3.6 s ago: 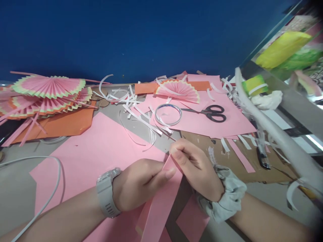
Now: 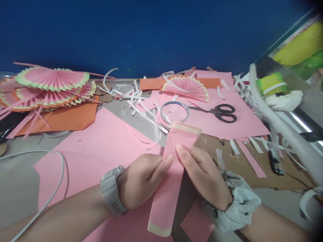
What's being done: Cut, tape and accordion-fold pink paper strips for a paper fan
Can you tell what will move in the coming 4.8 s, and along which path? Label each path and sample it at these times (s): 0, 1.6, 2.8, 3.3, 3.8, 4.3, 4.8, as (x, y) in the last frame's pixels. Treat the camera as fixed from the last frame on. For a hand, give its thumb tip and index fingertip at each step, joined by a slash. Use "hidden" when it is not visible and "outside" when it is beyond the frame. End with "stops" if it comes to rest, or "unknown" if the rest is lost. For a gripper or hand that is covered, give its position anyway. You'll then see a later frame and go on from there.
folded pink paper strip with yellow ends: (172, 176) (183, 141) (175, 139) (168, 135) (164, 132) (161, 131) (172, 118)
right hand: (175, 147)/(190, 165) (176, 145)/(191, 163) (169, 157)/(179, 176) (165, 159)/(170, 176) (162, 162)/(171, 178) (162, 162)/(177, 175) (167, 156)/(177, 171)

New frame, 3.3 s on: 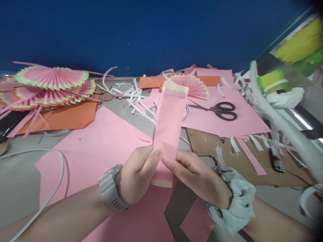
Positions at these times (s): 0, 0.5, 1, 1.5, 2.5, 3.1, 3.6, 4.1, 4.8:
folded pink paper strip with yellow ends: (168, 133) (164, 130) (161, 129) (171, 115) (142, 139) (137, 135) (139, 136) (137, 139) (141, 142)
left hand: (163, 145)/(161, 169) (159, 142)/(156, 163) (158, 138)/(158, 162) (165, 143)/(160, 166) (148, 120)/(151, 125) (123, 95)/(125, 94) (117, 92)/(118, 99) (108, 89)/(118, 94) (155, 142)/(154, 130)
right hand: (164, 156)/(170, 174) (162, 160)/(170, 176) (162, 160)/(177, 173) (166, 153)/(176, 169) (165, 156)/(172, 168) (164, 152)/(164, 159) (168, 147)/(177, 162) (166, 154)/(172, 166) (160, 164)/(160, 135)

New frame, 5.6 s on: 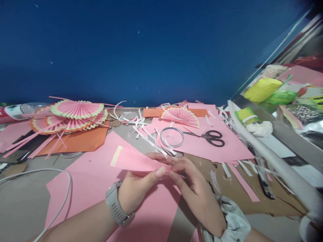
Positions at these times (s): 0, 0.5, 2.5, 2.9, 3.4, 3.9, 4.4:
folded pink paper strip with yellow ends: (144, 164) (145, 163) (167, 186) (166, 188) (165, 190) (171, 198) (173, 205)
left hand: (163, 167)/(167, 160) (155, 157)/(158, 156) (173, 175)/(175, 176) (173, 177)/(176, 178) (173, 179)/(181, 182) (178, 189)/(190, 199) (183, 191)/(182, 191)

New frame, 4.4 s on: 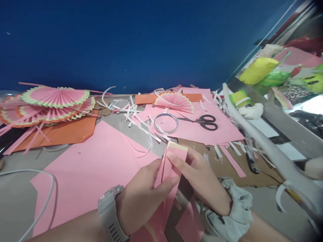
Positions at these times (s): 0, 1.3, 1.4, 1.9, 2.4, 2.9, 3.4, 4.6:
folded pink paper strip with yellow ends: (167, 188) (169, 194) (169, 196) (166, 197) (163, 198) (163, 196) (162, 193) (161, 195)
left hand: (177, 174)/(176, 175) (185, 185)/(196, 207) (184, 185)/(195, 207) (174, 170)/(176, 184) (169, 162)/(172, 179) (166, 162)/(166, 180) (165, 162)/(167, 176) (163, 160)/(162, 176)
right hand: (168, 153)/(165, 151) (175, 147)/(174, 155) (175, 148)/(174, 156) (172, 151)/(176, 162) (169, 156)/(174, 168) (171, 159)/(179, 174) (168, 161)/(175, 174) (165, 162)/(180, 175)

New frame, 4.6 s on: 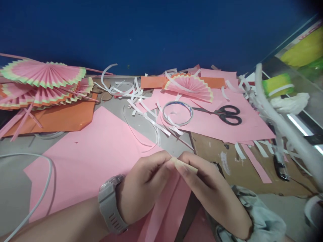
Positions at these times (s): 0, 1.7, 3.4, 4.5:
folded pink paper strip with yellow ends: (171, 203) (168, 197) (180, 186) (185, 177)
left hand: (175, 159)/(173, 178) (180, 162)/(187, 192) (182, 171)/(191, 208) (189, 172)/(191, 206)
right hand: (177, 162)/(195, 179) (183, 149)/(188, 164) (184, 158)/(190, 171) (188, 152)/(189, 162)

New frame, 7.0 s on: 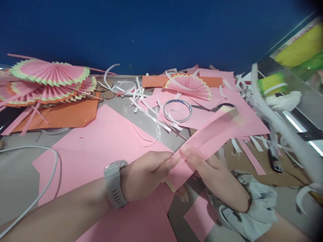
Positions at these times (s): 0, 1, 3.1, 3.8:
folded pink paper strip with yellow ends: (199, 147) (221, 143) (245, 161) (205, 149)
left hand: (181, 154)/(179, 182) (187, 163)/(181, 177) (180, 151)/(176, 173) (178, 156)/(168, 166)

